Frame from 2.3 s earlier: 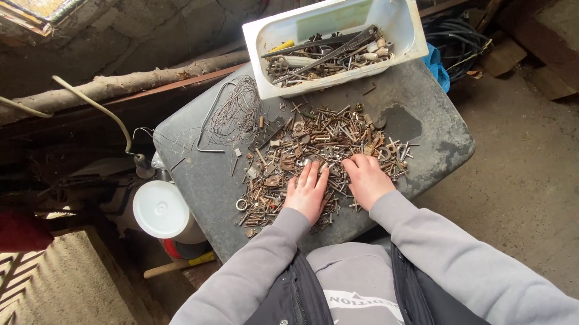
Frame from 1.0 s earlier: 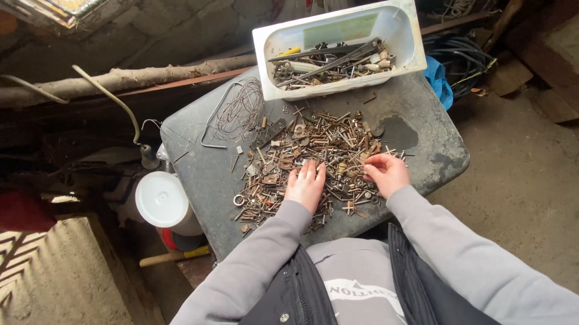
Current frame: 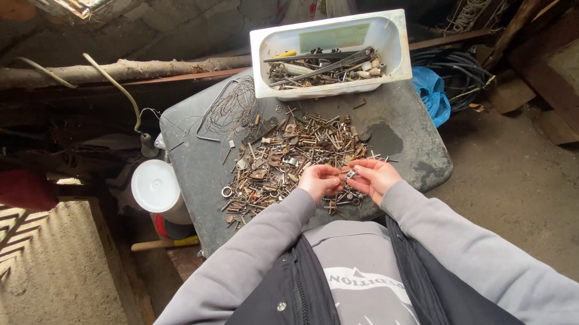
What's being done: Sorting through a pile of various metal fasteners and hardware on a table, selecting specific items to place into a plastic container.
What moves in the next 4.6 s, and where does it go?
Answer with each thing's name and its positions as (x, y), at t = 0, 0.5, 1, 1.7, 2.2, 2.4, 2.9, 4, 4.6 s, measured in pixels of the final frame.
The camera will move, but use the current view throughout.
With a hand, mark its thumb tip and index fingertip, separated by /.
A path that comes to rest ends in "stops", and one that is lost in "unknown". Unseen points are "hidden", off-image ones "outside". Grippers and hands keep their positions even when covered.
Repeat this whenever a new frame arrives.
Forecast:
copper ring washer: hidden hidden hidden (377, 155) (412, 168) (405, 174) stops
small square brass fitting: (351, 173) (348, 161) stops
left hand: (340, 181)/(340, 172) (328, 168)/(333, 167) (318, 169)/(319, 178) (289, 181)/(297, 189) (290, 183)/(295, 192) (291, 184)/(296, 192) (279, 209)/(283, 203) (249, 213)/(250, 205) (271, 174)/(267, 172)
right hand: (354, 167)/(351, 164) (354, 165)/(352, 156) (400, 152)/(402, 145) (380, 159)/(380, 152) (419, 166)/(422, 168) (412, 175)/(412, 166) (335, 213)/(332, 207) (308, 207)/(312, 205) (320, 212)/(323, 209)

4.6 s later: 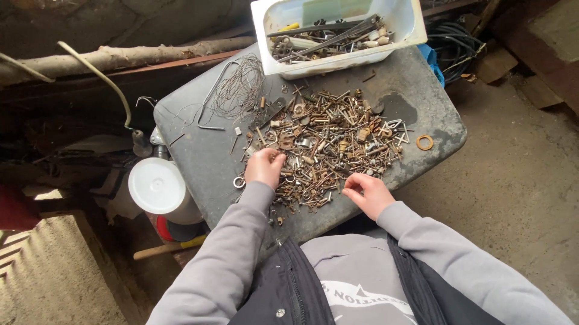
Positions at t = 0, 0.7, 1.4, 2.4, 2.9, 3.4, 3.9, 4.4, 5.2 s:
bent metal rod: (210, 95) (210, 95) (210, 95) (210, 95) (210, 95) (210, 95) (227, 85) (224, 89) (224, 89)
flat black metal plate: (269, 113) (269, 113) (269, 113) (269, 113) (269, 113) (284, 122) (324, 93) (334, 22) (334, 22)
rusty slotted bracket: (287, 141) (292, 142) (290, 19) (281, 47) stops
left hand: (286, 159)/(281, 157) (300, 148)/(293, 147) (299, 23)/(296, 16) (251, 121)/(258, 116) (286, 188)/(259, 158) (271, 181)/(252, 155) (227, 102)/(206, 90) (285, 140)/(270, 118) (291, 162)/(299, 144)
right hand: (344, 191)/(346, 189) (359, 175)/(361, 173) (380, 153)/(383, 155) (358, 166)/(355, 160) (287, 130)/(276, 116) (297, 117)/(300, 112) (333, 78)/(331, 75) (332, 19)/(323, 16) (308, 146)/(305, 142)

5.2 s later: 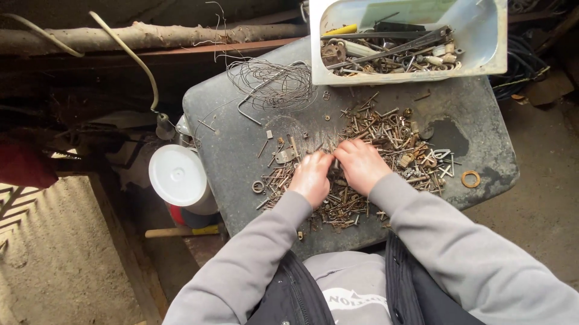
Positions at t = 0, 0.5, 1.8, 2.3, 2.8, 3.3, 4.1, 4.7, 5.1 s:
rusty hinge plate: hidden hidden hidden hidden hidden hidden (349, 182) (331, 216) (332, 221)
left hand: (321, 177)/(331, 158) (320, 215)/(335, 186) (297, 236)/(301, 217) (316, 217)/(324, 203) (335, 209)/(341, 198) (348, 206)/(349, 200) (325, 215)/(321, 205) (322, 216)/(331, 208) (325, 217)/(336, 214)
right hand: (342, 163)/(339, 157) (363, 206)/(347, 184) (439, 312)/(433, 296) (371, 228)/(369, 214) (351, 189)/(354, 186) (355, 208)/(355, 202) (357, 189)/(362, 189) (342, 222)/(343, 223) (338, 226)/(338, 228)

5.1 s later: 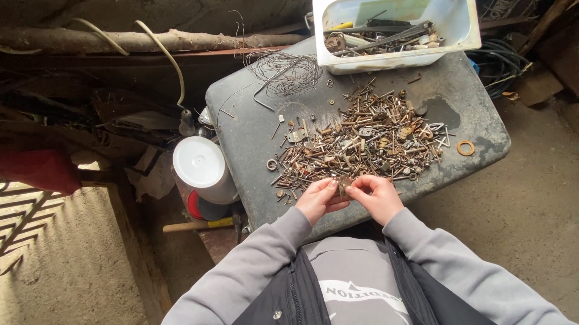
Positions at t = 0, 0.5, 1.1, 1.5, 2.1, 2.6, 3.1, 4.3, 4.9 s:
rusty hinge plate: (343, 189) (354, 178) (427, 43) (393, 51) stops
silver mounting plate: (297, 135) (297, 135) (297, 135) (297, 135) (297, 135) (297, 135) (294, 134) (346, 54) (346, 54)
left hand: (336, 181)/(346, 180) (352, 179)/(360, 177) (356, 146)/(360, 138) (330, 145)/(336, 141) (282, 160)/(284, 155) (273, 182)/(277, 177) (301, 154)/(301, 137) (317, 59)/(318, 51) (297, 176)/(299, 172)
right hand: (349, 188)/(349, 191) (359, 181)/(361, 168) (430, 41)/(436, 35) (426, 34)/(433, 30) (348, 163)/(346, 154) (346, 159)/(353, 155) (376, 162)/(379, 154) (397, 152)/(397, 145) (363, 141)/(365, 137)

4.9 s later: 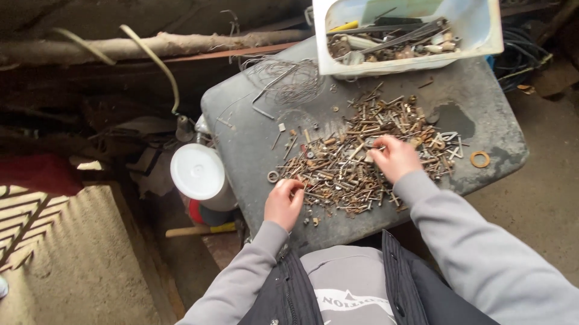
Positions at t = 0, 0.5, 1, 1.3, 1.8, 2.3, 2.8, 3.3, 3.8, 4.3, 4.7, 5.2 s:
bunch of small latch fittings: hidden (387, 147) (429, 142) (375, 161) (398, 157) (391, 164) (372, 160) (396, 159) (385, 154) (372, 142) (375, 150) (398, 57)
small gray metal tab: hidden hidden hidden hidden hidden hidden hidden hidden hidden (317, 159) (322, 155) (363, 61)
left hand: (301, 192)/(303, 188) (288, 206)/(290, 201) (302, 196)/(305, 192) (317, 188)/(320, 184) (336, 175)/(339, 169) (358, 175)/(346, 170) (335, 188)/(332, 189) (313, 166)/(311, 173) (317, 162)/(316, 151) (319, 153)/(316, 152) (318, 154)/(326, 147) (351, 39)/(370, 50)
right hand: (372, 153)/(373, 147) (375, 153)/(388, 152) (427, 149)/(421, 137) (369, 167)/(372, 156) (403, 165)/(394, 150) (382, 170)/(378, 159) (370, 169)/(372, 158) (398, 150)/(391, 150) (375, 157)/(374, 149) (371, 146)/(377, 145) (371, 142)/(368, 142) (414, 40)/(391, 39)

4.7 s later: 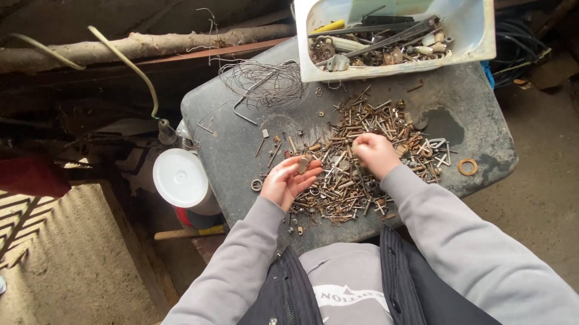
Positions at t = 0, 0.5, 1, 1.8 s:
bunch of small latch fittings: (358, 159) (377, 69) hidden hidden
small gray metal tab: (303, 166) (341, 72) hidden hidden
left hand: (299, 165)/(307, 157) (326, 51)/(350, 59) (323, 44)/(343, 51) (274, 219)/(283, 219)
right hand: (354, 151)/(352, 150) (393, 52)/(371, 49) (413, 34)/(402, 45) (389, 243)/(388, 236)

